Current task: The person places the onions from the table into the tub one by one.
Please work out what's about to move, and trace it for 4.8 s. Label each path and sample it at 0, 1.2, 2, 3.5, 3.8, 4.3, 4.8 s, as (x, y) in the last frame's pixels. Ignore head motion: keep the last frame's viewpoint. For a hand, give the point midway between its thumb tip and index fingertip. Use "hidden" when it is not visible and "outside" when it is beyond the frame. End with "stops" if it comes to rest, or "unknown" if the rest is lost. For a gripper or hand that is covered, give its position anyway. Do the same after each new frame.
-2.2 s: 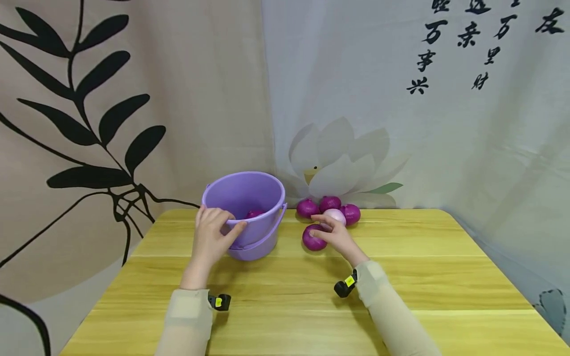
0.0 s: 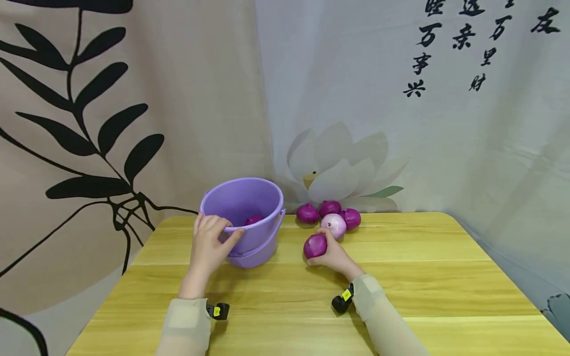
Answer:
round purple onion: (316, 247) (323, 240) (329, 236) (334, 228) (335, 224) (338, 219) (338, 213)
right hand: (306, 246) (314, 239) (320, 234) (323, 227) (326, 223) (329, 216) (329, 211)

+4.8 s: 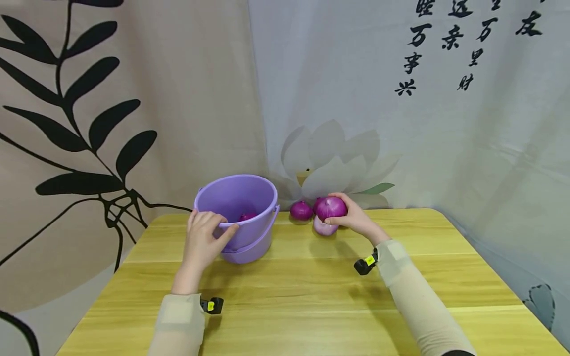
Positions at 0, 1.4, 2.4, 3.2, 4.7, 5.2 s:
round purple onion: (331, 210) (332, 197) (325, 177) (321, 171) (292, 173) (285, 175)
right hand: (322, 208) (322, 194) (315, 174) (310, 170) (282, 170) (276, 173)

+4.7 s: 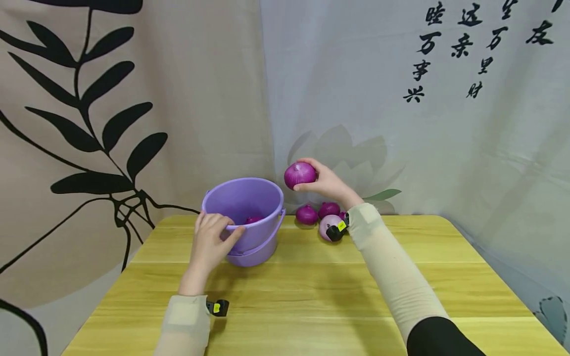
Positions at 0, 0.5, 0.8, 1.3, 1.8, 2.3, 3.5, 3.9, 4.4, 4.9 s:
round purple onion: (300, 176) (293, 178) (285, 181) (277, 185) (271, 190) (261, 215) stops
right hand: (290, 174) (284, 176) (277, 179) (269, 182) (263, 187) (259, 192) (316, 198) (338, 203) (346, 216) (344, 219)

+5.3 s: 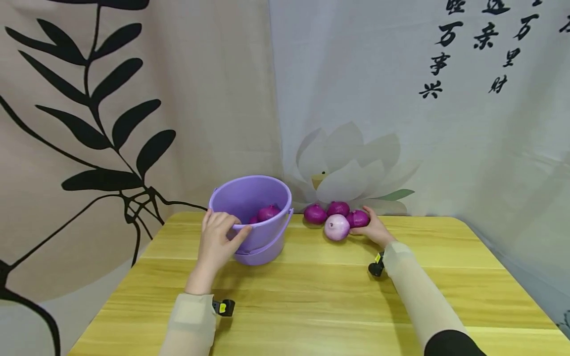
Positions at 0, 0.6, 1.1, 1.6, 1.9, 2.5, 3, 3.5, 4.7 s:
squat purple onion: (358, 220) (357, 219) (358, 220) (363, 222) (368, 224) (375, 224) (379, 221) stops
right hand: (351, 218) (349, 217) (349, 219) (355, 221) (359, 222) (366, 223) (369, 218) stops

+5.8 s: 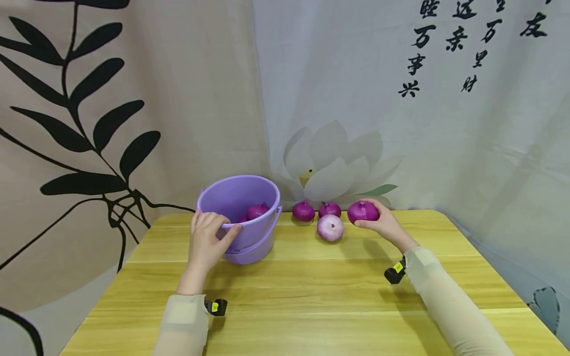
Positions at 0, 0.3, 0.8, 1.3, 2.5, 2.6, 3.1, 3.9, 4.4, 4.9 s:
squat purple onion: (362, 213) (362, 211) (361, 207) (357, 206) (341, 198) (340, 197) (336, 195) (327, 189) (320, 186) (316, 185)
right hand: (352, 211) (351, 209) (351, 206) (347, 203) (331, 196) (330, 195) (326, 193) (317, 186) (310, 184) (306, 183)

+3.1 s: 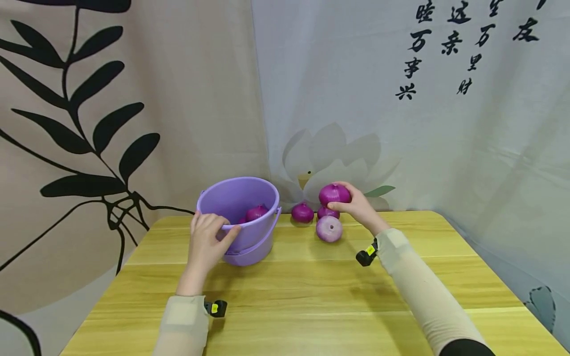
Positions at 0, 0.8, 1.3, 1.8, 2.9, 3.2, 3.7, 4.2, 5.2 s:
squat purple onion: (335, 196) (326, 190) (319, 187) (315, 186) (300, 184) (292, 184) (286, 181) (281, 179) (265, 178)
right hand: (325, 194) (316, 188) (309, 185) (305, 184) (291, 181) (283, 181) (276, 179) (271, 177) (257, 176)

